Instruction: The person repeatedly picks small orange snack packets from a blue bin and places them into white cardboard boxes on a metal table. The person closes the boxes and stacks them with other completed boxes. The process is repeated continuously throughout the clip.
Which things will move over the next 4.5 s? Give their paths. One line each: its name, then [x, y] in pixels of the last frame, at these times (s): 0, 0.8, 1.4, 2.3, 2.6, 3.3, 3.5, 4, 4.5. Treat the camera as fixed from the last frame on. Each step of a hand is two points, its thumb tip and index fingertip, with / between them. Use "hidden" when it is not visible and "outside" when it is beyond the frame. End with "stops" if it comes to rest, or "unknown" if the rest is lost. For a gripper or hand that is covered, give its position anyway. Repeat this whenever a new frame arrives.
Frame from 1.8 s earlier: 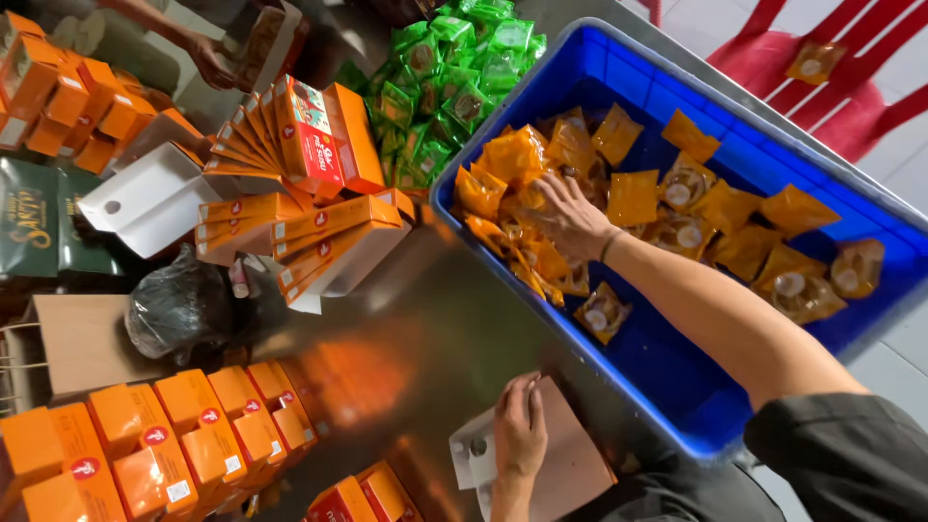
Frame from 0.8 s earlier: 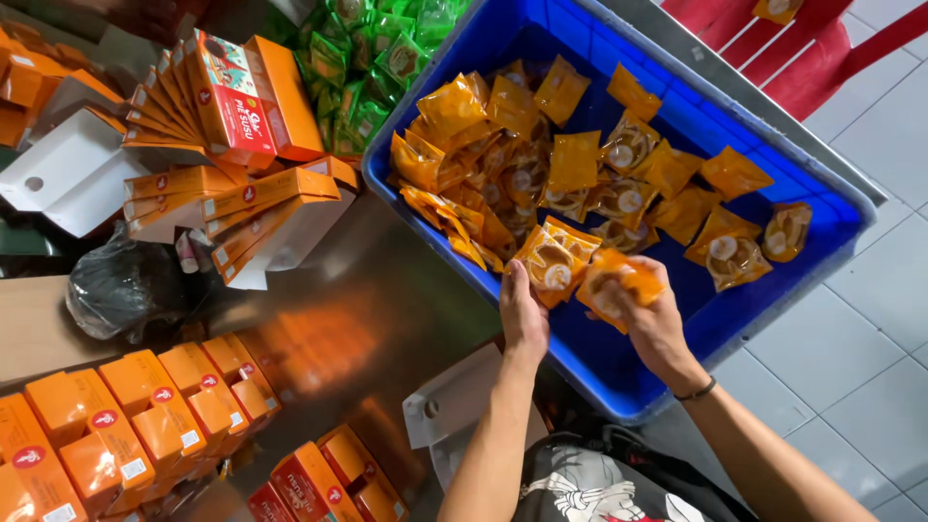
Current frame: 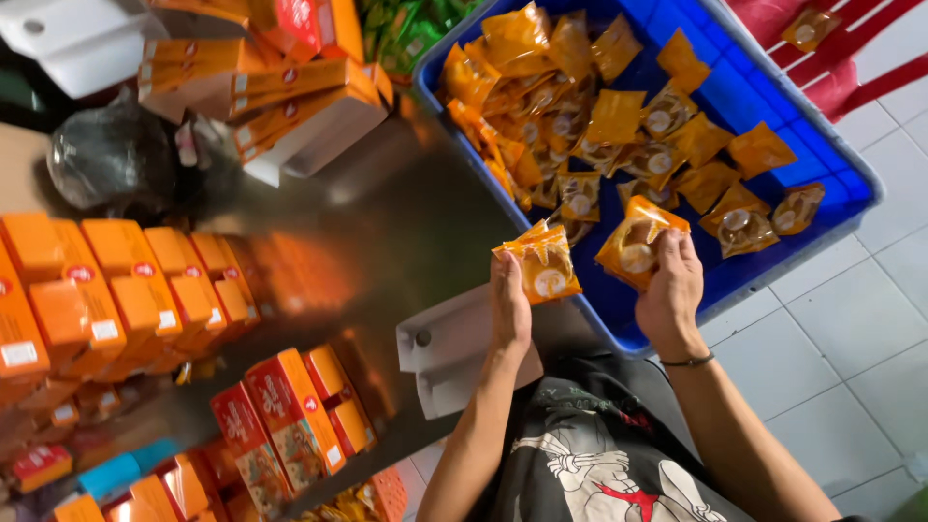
white-lined orange Pie Susu box: [457, 348] [457, 348] [492, 346] [487, 343] [482, 344] [469, 333] [461, 341] stops
bunch of orange snack packets: [592, 254] [460, 341] [473, 383] [472, 385] [472, 379] [438, 376] [432, 382] [443, 391] [443, 391]
left hand: [517, 257]/[516, 242] [447, 364]/[461, 354] [444, 402]/[444, 392] [493, 407]/[466, 375] [489, 402]/[464, 374] [501, 398]/[460, 369] [497, 389]/[472, 365] [465, 117]/[438, 97] [486, 114]/[464, 96]
right hand: [676, 239]/[660, 233] [469, 366]/[471, 348] [479, 379]/[499, 362] [515, 358]/[524, 354] [544, 359]/[551, 355] [642, 464]/[658, 471] [629, 311]/[631, 291] [499, 185]/[502, 154] [595, 189]/[593, 189]

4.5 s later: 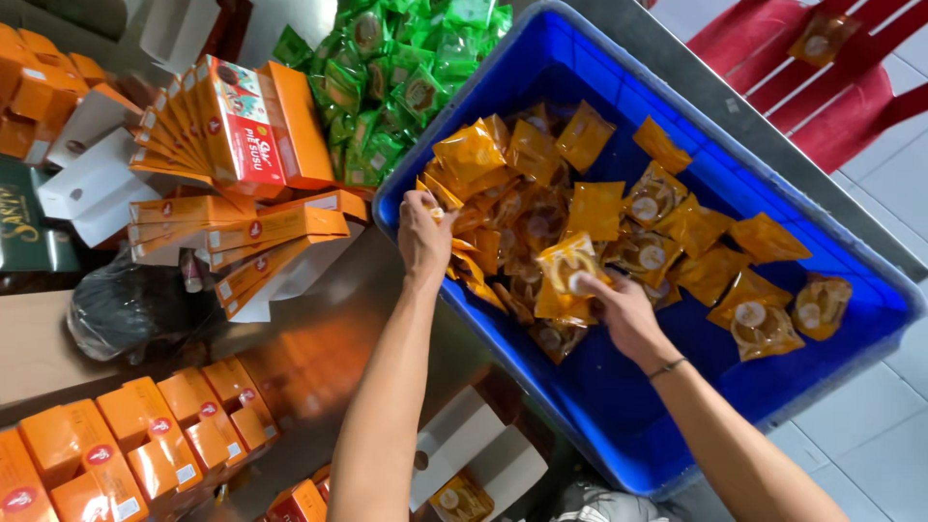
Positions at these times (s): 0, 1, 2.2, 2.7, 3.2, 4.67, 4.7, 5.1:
white-lined orange Pie Susu box: [476, 461] [476, 461] [476, 461] [476, 461] [466, 443] [467, 444] [467, 445] [460, 467]
bunch of orange snack packets: [568, 278] [502, 449] [444, 506] [511, 466] [481, 467] [495, 471] [498, 470] [490, 486]
left hand: [457, 221]/[431, 210] [463, 412]/[501, 389] outside/[448, 512] [488, 518]/[465, 503] [495, 503]/[464, 475] [510, 474]/[486, 447] [509, 472]/[484, 446] [471, 337]/[444, 316]
right hand: [584, 285]/[585, 279] [527, 488]/[514, 497] outside/[490, 472] [515, 464]/[527, 442] [493, 468]/[504, 453] [495, 407]/[496, 416] [499, 384]/[490, 392] [527, 249]/[550, 204]

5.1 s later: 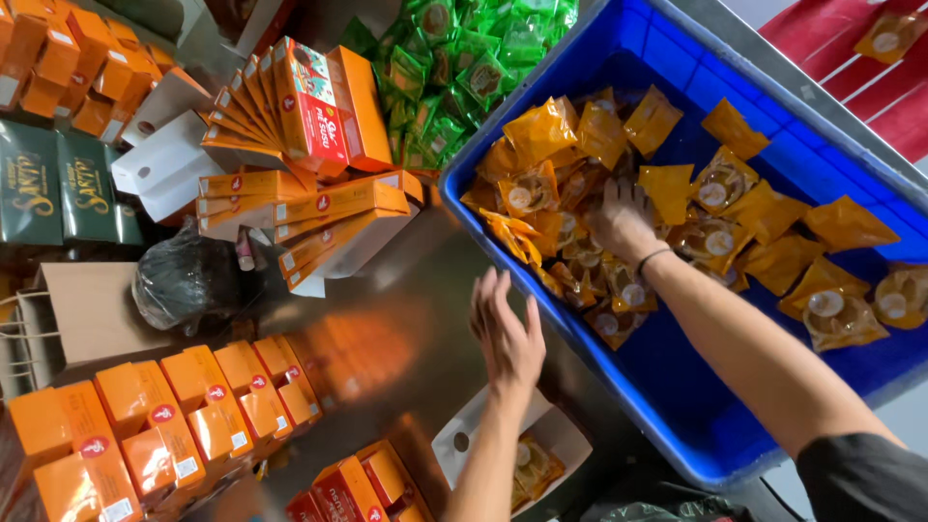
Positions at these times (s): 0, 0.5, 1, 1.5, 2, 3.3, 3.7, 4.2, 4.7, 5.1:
white-lined orange Pie Susu box: [515, 452] [515, 452] [515, 452] [515, 452] [515, 452] [503, 418] [501, 425] [514, 441] stops
bunch of orange snack packets: hidden hidden [599, 242] [637, 346] [689, 407] [541, 435] [548, 437] stops
orange snack packet: hidden [526, 237] [505, 344] [526, 375] [521, 459] hidden hidden hidden hidden hidden
left hand: [532, 306]/[508, 282] [527, 251]/[523, 249] [488, 337]/[506, 301] [498, 379]/[530, 335] [488, 463]/[526, 438] [540, 466]/[510, 440] [536, 471]/[506, 444] [513, 451]/[484, 434] [562, 260]/[550, 236] [549, 228]/[539, 232]
right hand: [584, 227]/[610, 181] [610, 260]/[611, 223] [609, 236]/[609, 241] [659, 396]/[658, 380] [684, 421]/[648, 406] [545, 467]/[533, 443] [554, 501]/[524, 461] [568, 409]/[560, 401] [585, 229]/[607, 216] [649, 228]/[678, 212]

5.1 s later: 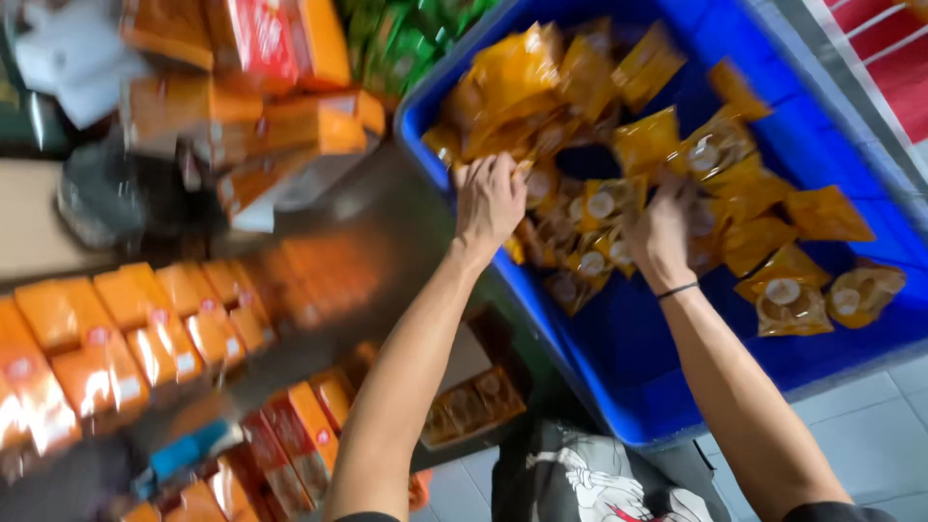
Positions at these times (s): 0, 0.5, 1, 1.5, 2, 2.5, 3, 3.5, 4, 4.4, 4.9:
white-lined orange Pie Susu box: [467, 391] [467, 391] [465, 385] [479, 380] [433, 388] [277, 448] [291, 431] stops
stack of nested open boxes: [297, 160] [297, 160] [297, 160] [297, 160] [297, 160] [297, 160] [295, 143] [318, 206] [389, 272] [386, 280] [386, 280]
white-lined orange Pie Susu box: hidden hidden hidden hidden hidden hidden hidden hidden [406, 238] [406, 266] [477, 373]
left hand: [525, 184]/[513, 187] [380, 420]/[375, 421] [375, 403]/[402, 427] [485, 423]/[458, 385] [408, 448]/[365, 434] [365, 459]/[327, 459] [391, 446]/[346, 450] [372, 454]/[341, 454] [376, 451]/[333, 453] [391, 455]/[374, 440] [431, 409]/[433, 402]
right hand: [635, 195]/[669, 181] [536, 373]/[522, 367] [495, 336]/[509, 360] [513, 397]/[479, 385] [500, 409]/[471, 353] [289, 489]/[259, 457] [312, 179]/[304, 140] [359, 187]/[329, 177] [415, 333]/[410, 308] [427, 366]/[417, 361] [498, 409]/[491, 403]

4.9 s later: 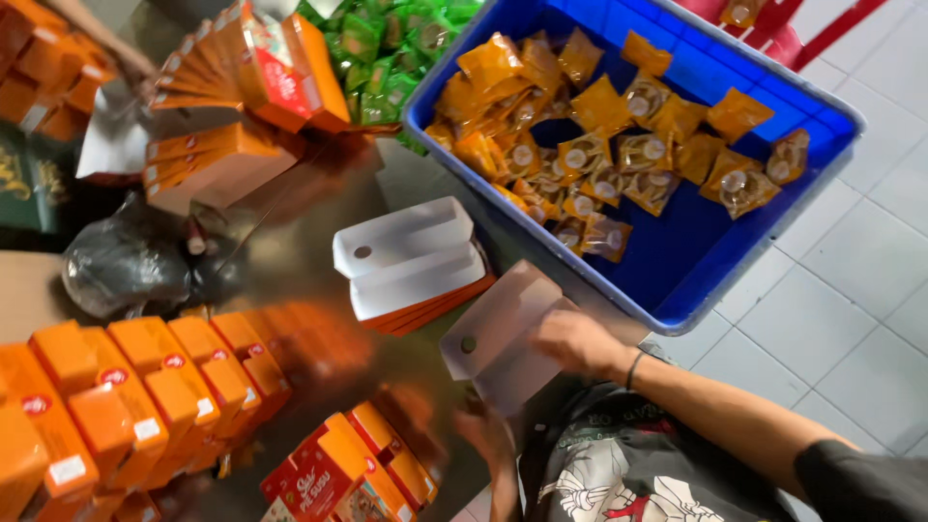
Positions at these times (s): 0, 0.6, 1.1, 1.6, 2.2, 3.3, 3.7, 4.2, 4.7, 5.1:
bunch of orange snack packets: hidden hidden [489, 155] [559, 163] [578, 270] [519, 365] [500, 384] hidden hidden hidden
bunch of orange snack packets: hidden hidden hidden hidden hidden hidden hidden hidden [641, 204] [612, 198]
left hand: [470, 397]/[470, 393] [485, 178]/[460, 164] [472, 174]/[470, 174] [471, 198]/[465, 196] [586, 280]/[566, 264] [489, 399]/[463, 394] [503, 397]/[493, 386] [525, 383]/[500, 359] [601, 204]/[580, 192] [578, 230]/[570, 219]
right hand: [538, 353]/[530, 353] [526, 172]/[526, 159] [482, 168]/[497, 158] [589, 177]/[587, 162] [582, 275]/[578, 257] [510, 366]/[537, 359] [515, 400]/[513, 387] [544, 289]/[539, 301] [642, 192]/[676, 189] [618, 188]/[627, 187]

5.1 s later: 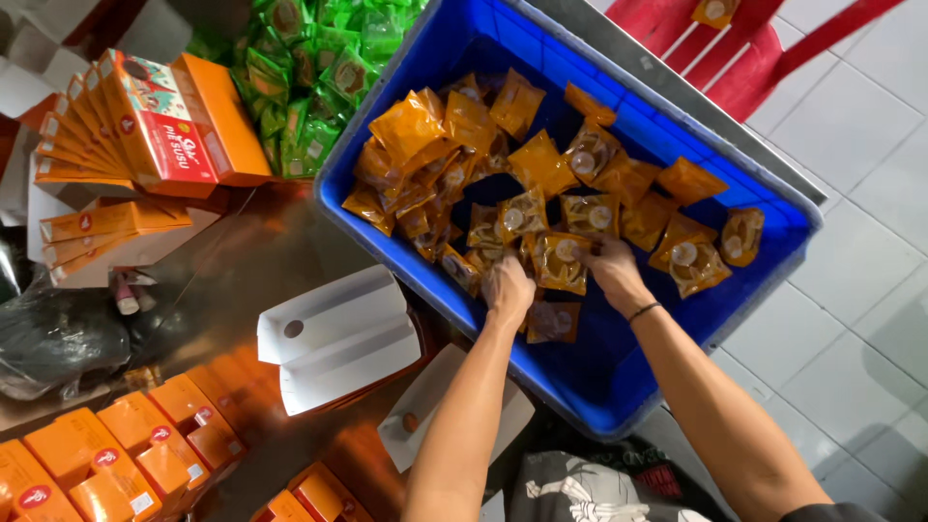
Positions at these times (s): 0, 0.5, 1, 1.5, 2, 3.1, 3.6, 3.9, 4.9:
white-lined orange Pie Susu box: [457, 416] [457, 416] [457, 416] [457, 416] [457, 416] [455, 395] [442, 403] [456, 427] [456, 427]
bunch of orange snack packets: [560, 262] [534, 265] [497, 397] [461, 453] [442, 486] [467, 438] [473, 443] [473, 442] [475, 434]
left hand: [526, 292]/[519, 275] [498, 287]/[486, 268] [511, 390]/[507, 355] [415, 452]/[456, 423] [427, 463]/[436, 434] [465, 453]/[434, 435] [483, 435]/[452, 412] [491, 383]/[472, 367] [452, 272]/[450, 264]
right hand: [565, 256]/[577, 247] [573, 253]/[576, 248] [513, 355]/[507, 339] [497, 397]/[504, 385] [472, 433]/[471, 425] [468, 419]/[493, 408] [478, 427]/[489, 437] [552, 322]/[566, 285] [515, 280]/[519, 268]

